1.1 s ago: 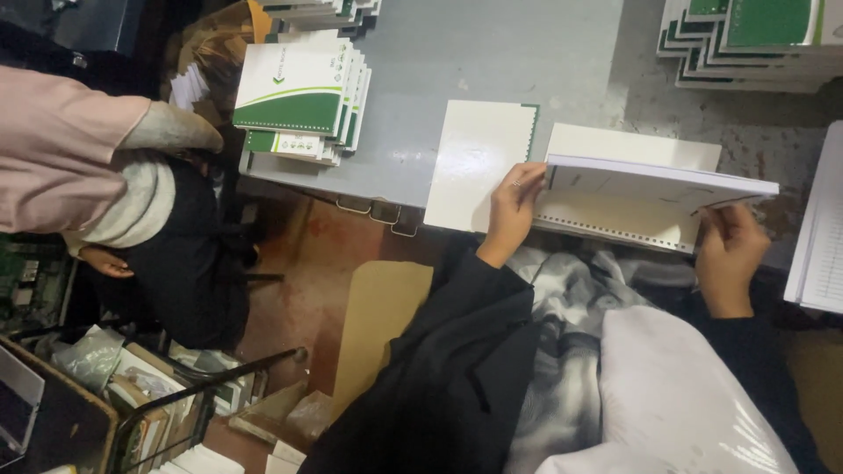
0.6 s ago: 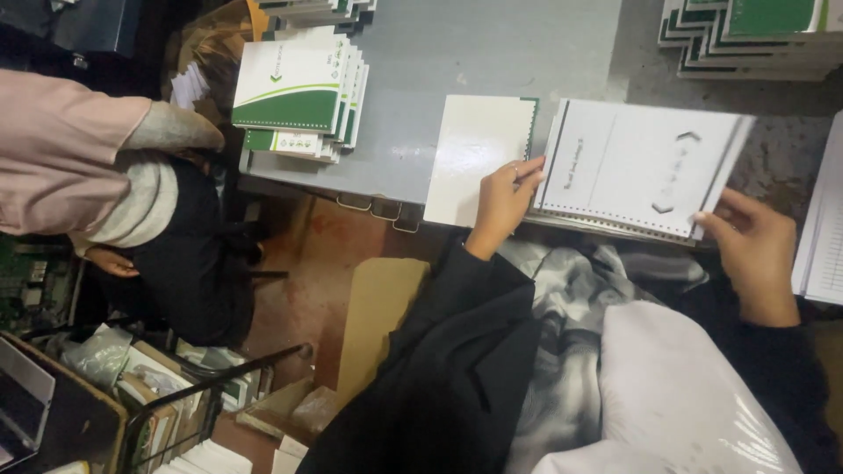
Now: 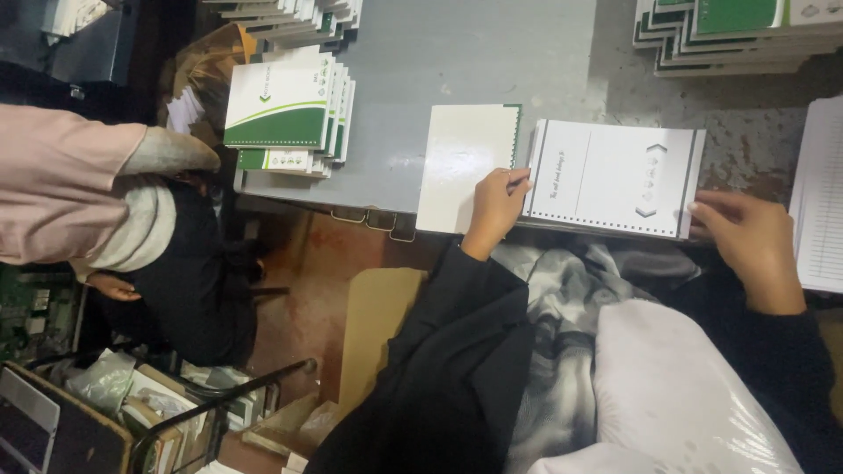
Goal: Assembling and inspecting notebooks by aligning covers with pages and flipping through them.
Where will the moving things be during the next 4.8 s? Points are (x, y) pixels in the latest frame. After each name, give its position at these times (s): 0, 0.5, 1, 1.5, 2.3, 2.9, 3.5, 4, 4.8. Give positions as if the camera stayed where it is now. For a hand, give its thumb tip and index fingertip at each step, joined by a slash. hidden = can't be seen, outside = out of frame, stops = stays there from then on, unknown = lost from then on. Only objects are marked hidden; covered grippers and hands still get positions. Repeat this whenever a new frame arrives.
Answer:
stack of punched white pages: (615, 178) (610, 178) (604, 178) (599, 175) (637, 186) (637, 186) (637, 186) hidden hidden
green and white notebook front cover: (468, 167) (468, 167) (468, 167) (468, 167) (467, 165) (576, 154) (629, 218) (623, 172) (621, 174)
left hand: (527, 181)/(528, 169) (527, 177)/(529, 170) (523, 177)/(526, 169) (523, 178)/(526, 171) (475, 238)/(477, 174) (511, 231)/(498, 210) (516, 204)/(520, 191) (534, 182)/(524, 168) (536, 184)/(528, 168)
right hand: (693, 207)/(693, 199) (694, 209)/(700, 195) (696, 217)/(697, 190) (692, 218)/(702, 187) (690, 220)/(704, 184) (587, 246)/(594, 241) (708, 205)/(739, 173) (681, 201)/(715, 164) (668, 202)/(703, 173)

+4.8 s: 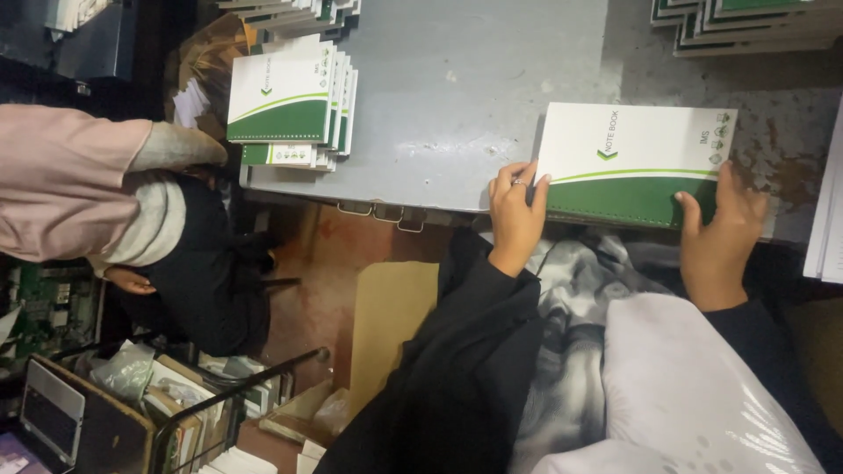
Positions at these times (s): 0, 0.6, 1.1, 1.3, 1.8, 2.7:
green and white notebook front cover: (634, 166) (631, 170) (624, 217) (628, 228) (634, 199) outside
left hand: (544, 179)/(536, 162) (541, 184)/(534, 175) (538, 239)/(524, 223) (541, 253)/(526, 221) (527, 199)/(527, 184) (637, 15)/(636, 3)
right hand: (684, 195)/(722, 164) (702, 207)/(751, 172) (686, 263)/(736, 229) (689, 270)/(745, 229) (685, 210)/(697, 219) outside

